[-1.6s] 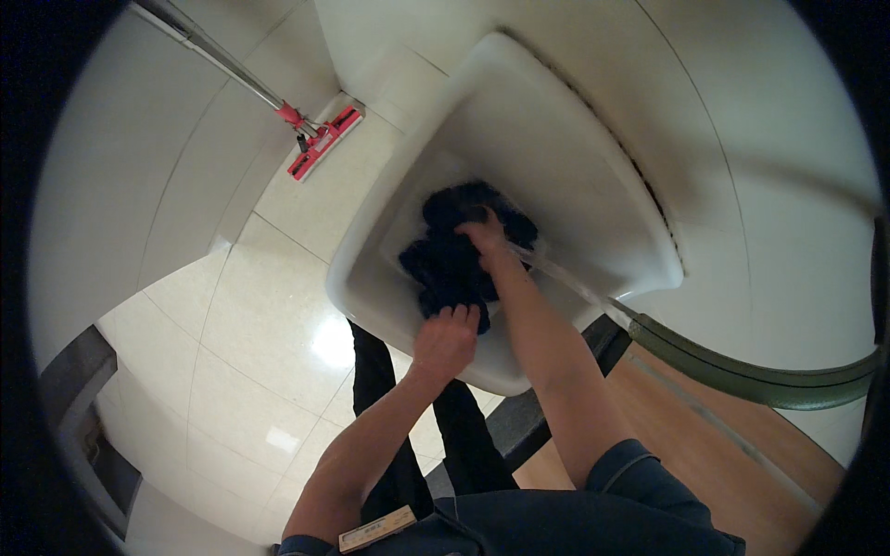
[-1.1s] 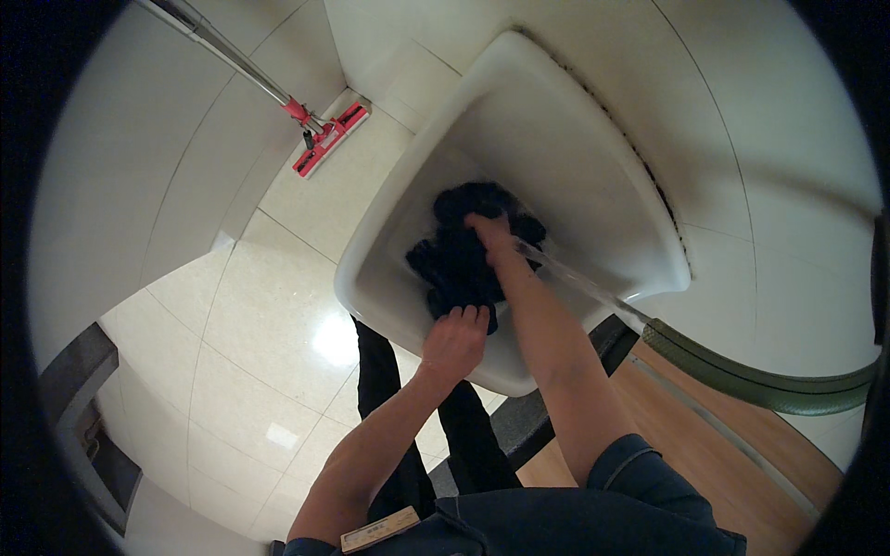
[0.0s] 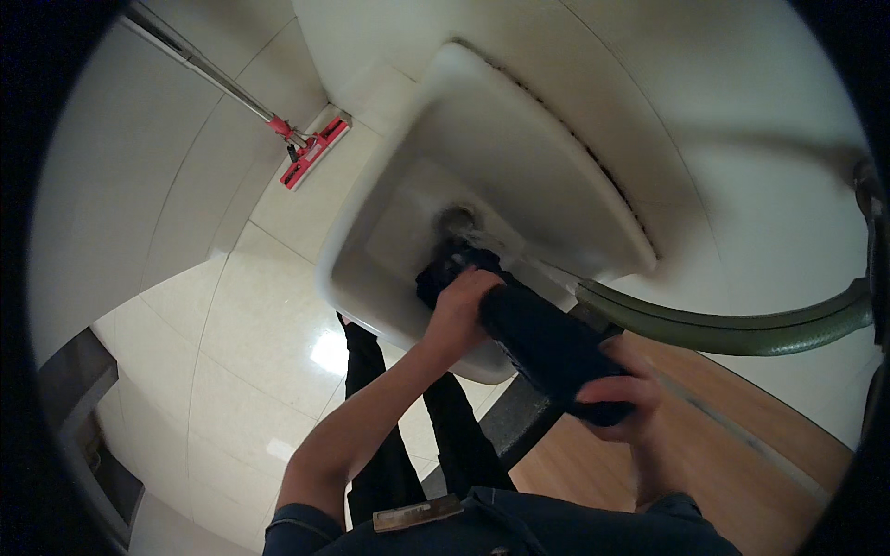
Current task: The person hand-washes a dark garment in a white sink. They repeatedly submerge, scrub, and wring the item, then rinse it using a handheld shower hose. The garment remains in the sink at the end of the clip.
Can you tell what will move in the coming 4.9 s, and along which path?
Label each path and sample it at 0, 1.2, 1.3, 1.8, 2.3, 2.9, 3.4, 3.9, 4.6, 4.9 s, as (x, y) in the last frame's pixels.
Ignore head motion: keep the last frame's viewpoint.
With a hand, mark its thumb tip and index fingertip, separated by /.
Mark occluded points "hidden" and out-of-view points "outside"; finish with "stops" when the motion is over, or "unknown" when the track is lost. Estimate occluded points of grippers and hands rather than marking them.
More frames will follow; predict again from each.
dark navy garment: (535, 334) (452, 259) (451, 265) (443, 260) (442, 266) (446, 257) (444, 255) (468, 254) (545, 295) (480, 261)
left hand: (490, 307)/(494, 273) (447, 230)/(443, 203) (443, 242)/(439, 218) (432, 281)/(442, 234) (437, 273)/(424, 235) (451, 230)/(440, 211) (430, 282)/(436, 238) (447, 266)/(444, 230) (413, 272)/(423, 246) (392, 282)/(401, 277)
right hand: (570, 399)/(575, 382) (463, 224)/(474, 224) (472, 234)/(479, 228) (449, 260)/(460, 244) (474, 269)/(481, 253) (467, 215)/(479, 209) (442, 273)/(454, 252) (490, 221)/(497, 217) (613, 353)/(640, 301) (529, 282)/(549, 249)

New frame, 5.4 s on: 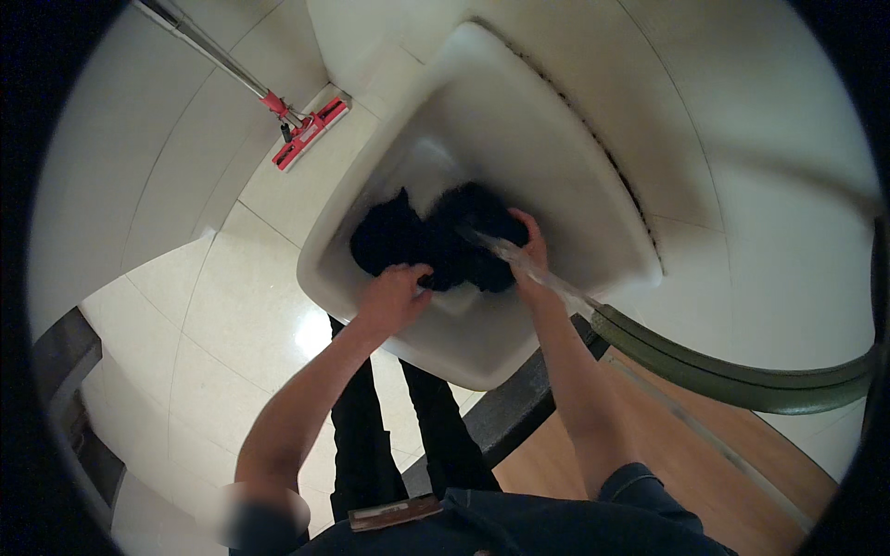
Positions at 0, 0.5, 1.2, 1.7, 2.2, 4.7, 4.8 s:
dark navy garment: (456, 245) (450, 269) (459, 259) (454, 240) (471, 288) (439, 248) (443, 247)
left hand: (430, 294)/(430, 271) (419, 239)/(465, 249) (430, 252)/(406, 237) (437, 279)/(426, 237) (518, 364)/(532, 338) (458, 219)/(456, 194) (460, 213)/(456, 190)
right hand: (496, 243)/(512, 210) (432, 361)/(440, 322) (526, 249)/(539, 253) (506, 262)/(520, 247) (564, 400)/(576, 370) (465, 239)/(482, 223) (467, 233)/(486, 216)

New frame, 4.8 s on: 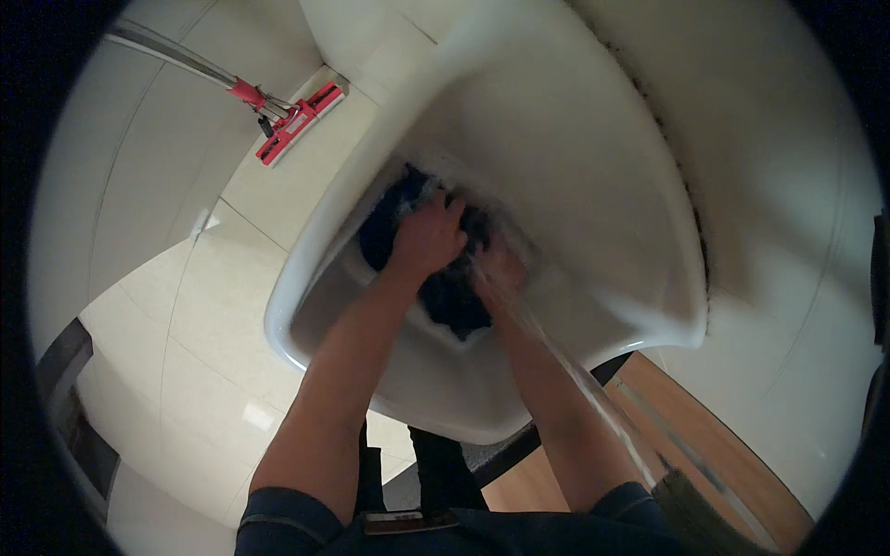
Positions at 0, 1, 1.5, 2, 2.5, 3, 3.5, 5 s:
dark navy garment: (438, 271) (449, 268) (436, 258) (432, 262) (439, 259) (486, 331) (448, 258) (440, 263)
left hand: (460, 234)/(456, 205) (432, 261)/(424, 227) (458, 245)/(451, 222) (417, 311)/(420, 288) (444, 265)/(441, 235) (549, 440)/(567, 424) (489, 449)/(499, 402) (466, 319)/(451, 253)
right hand: (467, 254)/(489, 233) (526, 267)/(538, 253) (456, 262)/(474, 255) (442, 329)/(450, 309) (471, 245)/(481, 232) (583, 361)/(543, 352) (475, 266)/(496, 245) (480, 301)/(497, 278)

